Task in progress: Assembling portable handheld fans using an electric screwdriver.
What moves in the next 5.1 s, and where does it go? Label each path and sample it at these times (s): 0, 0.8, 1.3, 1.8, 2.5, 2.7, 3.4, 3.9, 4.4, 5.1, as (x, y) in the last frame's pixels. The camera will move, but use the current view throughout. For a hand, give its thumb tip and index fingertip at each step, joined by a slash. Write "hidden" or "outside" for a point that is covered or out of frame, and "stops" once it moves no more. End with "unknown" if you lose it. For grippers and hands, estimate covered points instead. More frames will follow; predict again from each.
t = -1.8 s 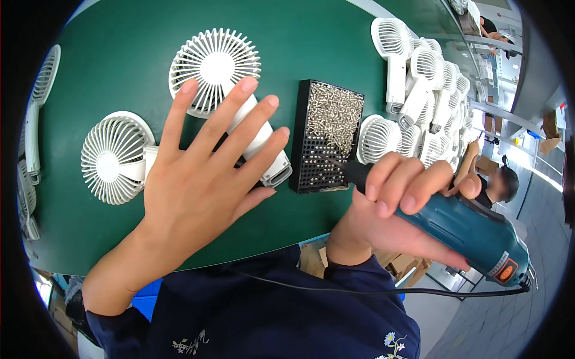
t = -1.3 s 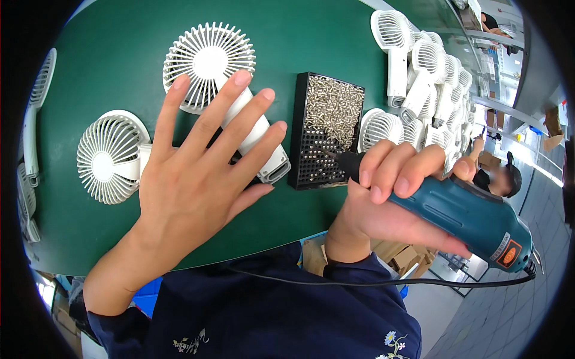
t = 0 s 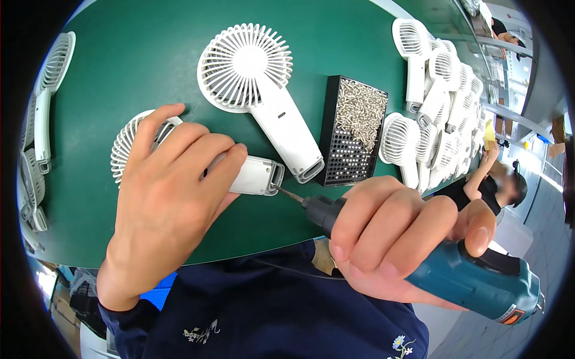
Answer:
teal electric screwdriver: (431, 262) (421, 254) (420, 249) (420, 256) (457, 220) (456, 213) (455, 216) (423, 290) (414, 286) (374, 179)
right hand: (488, 303)/(502, 235) (466, 324)/(489, 221) (465, 321)/(487, 210) (459, 325)/(476, 221) (476, 273)/(490, 182) (474, 266)/(483, 170) (473, 271)/(485, 174) (466, 324)/(472, 270) (447, 309)/(442, 260) (318, 216)/(331, 170)

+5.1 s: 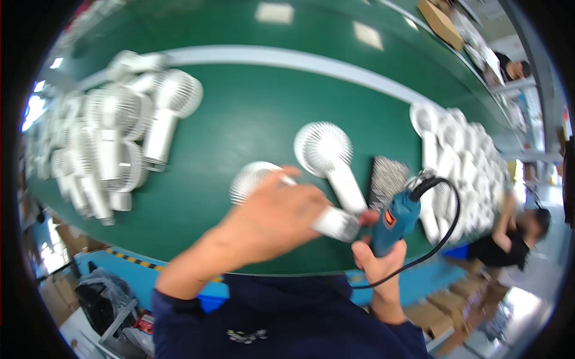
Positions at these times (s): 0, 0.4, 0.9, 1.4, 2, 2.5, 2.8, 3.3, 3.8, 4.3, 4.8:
teal electric screwdriver: (395, 223) (393, 244) (363, 228) (348, 235) (351, 235) (433, 265) (478, 281) (472, 240) (476, 258) (359, 266) (368, 294)
white handheld fan: (287, 203) (296, 221) (276, 228) (269, 229) (280, 232) (412, 212) (496, 250) (485, 219) hidden hidden hidden
white handheld fan: (334, 169) (334, 169) (334, 169) (334, 169) (334, 169) (334, 169) (332, 173) (309, 161) (316, 163) (323, 229) (304, 237)
left hand: (312, 233)/(324, 207) (312, 251)/(330, 227) (294, 253)/(313, 227) (286, 241)/(311, 217) (295, 242)/(309, 229) (372, 256)/(405, 256) (317, 211)/(346, 180) (298, 209)/(318, 182) (312, 198)/(337, 181) (328, 254)/(348, 242) (305, 236)/(318, 231)
right hand: (359, 244)/(369, 219) (352, 252)/(359, 244) (327, 247)/(331, 241) (333, 237)/(327, 247) (327, 258)/(319, 260) (417, 258)/(416, 255) (482, 268)/(478, 270) (480, 233)/(477, 233) (484, 253)/(483, 251) (337, 275)/(351, 256) (338, 283)/(352, 271)

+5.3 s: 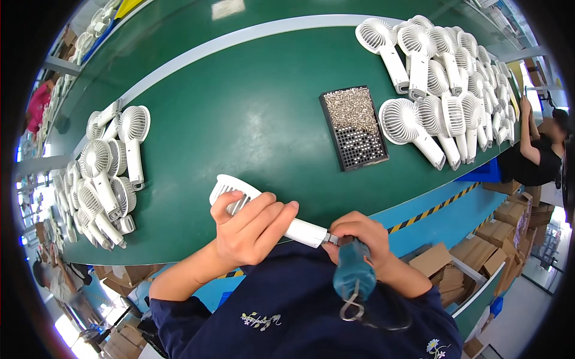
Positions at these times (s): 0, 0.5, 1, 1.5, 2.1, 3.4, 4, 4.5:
teal electric screwdriver: (353, 267) (345, 275) (350, 270) (317, 267) (524, 163) (510, 121) (323, 179) (321, 173)
white handheld fan: (266, 214) (272, 215) (267, 221) (263, 227) (520, 103) hidden hidden hidden
white handheld fan: (133, 141) (133, 141) (133, 141) (133, 141) (133, 141) (133, 141) (137, 140) (197, 109)
left hand: (283, 216)/(288, 206) (300, 242)/(304, 220) (301, 241)/(293, 222) (289, 251)/(290, 232) (274, 185)/(277, 158) (273, 219)/(266, 199) (155, 162)/(134, 152) (227, 136)/(216, 118)
right hand: (324, 248)/(332, 237) (330, 248)/(334, 236) (337, 247)/(340, 235) (325, 259)/(322, 245) (520, 145)/(515, 148) (517, 120)/(506, 115) (338, 185)/(301, 194) (329, 166)/(301, 183)

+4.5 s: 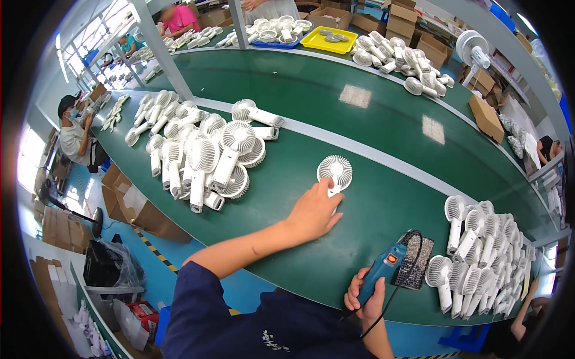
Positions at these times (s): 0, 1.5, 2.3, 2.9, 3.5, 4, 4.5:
teal electric screwdriver: (378, 276) (364, 220) (464, 326) (465, 286) (458, 283) (448, 284) (443, 284)
white handheld fan: (333, 182) (351, 209) (355, 218) (375, 234) (377, 234) stops
white handheld fan: (255, 113) (304, 171) (338, 206) (356, 227) stops
left hand: (339, 215)/(341, 199) (316, 214)/(315, 192) (347, 263)/(369, 232) (365, 279)/(386, 252) (366, 279)/(389, 251) (369, 279)/(390, 252) (371, 279)/(391, 251)
right hand: (387, 275)/(361, 276) (364, 238)/(377, 228) (455, 352)/(476, 298) (471, 319)/(472, 260) (465, 317)/(461, 259) (468, 313)/(462, 259) (458, 315)/(452, 260)

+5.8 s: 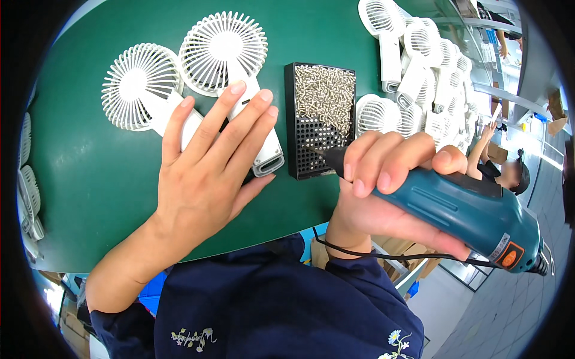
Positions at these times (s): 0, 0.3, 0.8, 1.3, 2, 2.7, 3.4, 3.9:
teal electric screwdriver: (438, 206) (445, 211) (407, 264) (447, 237) (441, 182) (425, 252) (409, 219) (404, 196)
left hand: (252, 175)/(265, 115) (252, 174)/(266, 113) (263, 170)/(269, 112) (262, 174)/(273, 113) unknown
right hand: (460, 268)/(456, 153) (470, 274)/(477, 167) (426, 336)/(440, 224) (474, 300)/(498, 207) (469, 242)/(464, 132) (466, 322)/(504, 223) (462, 298)/(481, 128) (464, 278)/(459, 92)

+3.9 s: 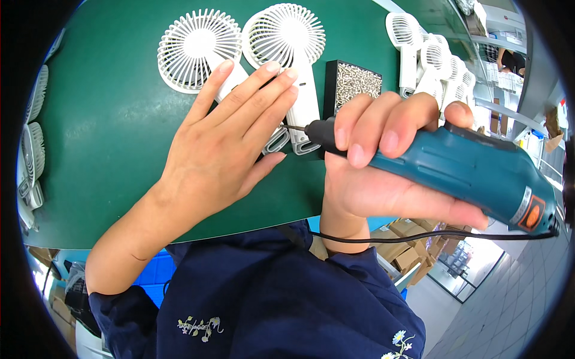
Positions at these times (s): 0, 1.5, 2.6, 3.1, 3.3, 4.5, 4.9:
teal electric screwdriver: (436, 166) (450, 173) (447, 172) (447, 191) (444, 219) (366, 40) (45, 213)
right hand: (477, 239)/(475, 97) (469, 226)/(476, 136) (491, 212)/(480, 133) (486, 242)/(487, 144) (466, 284)/(497, 171) (450, 84)/outside (265, 103)/(302, 59)

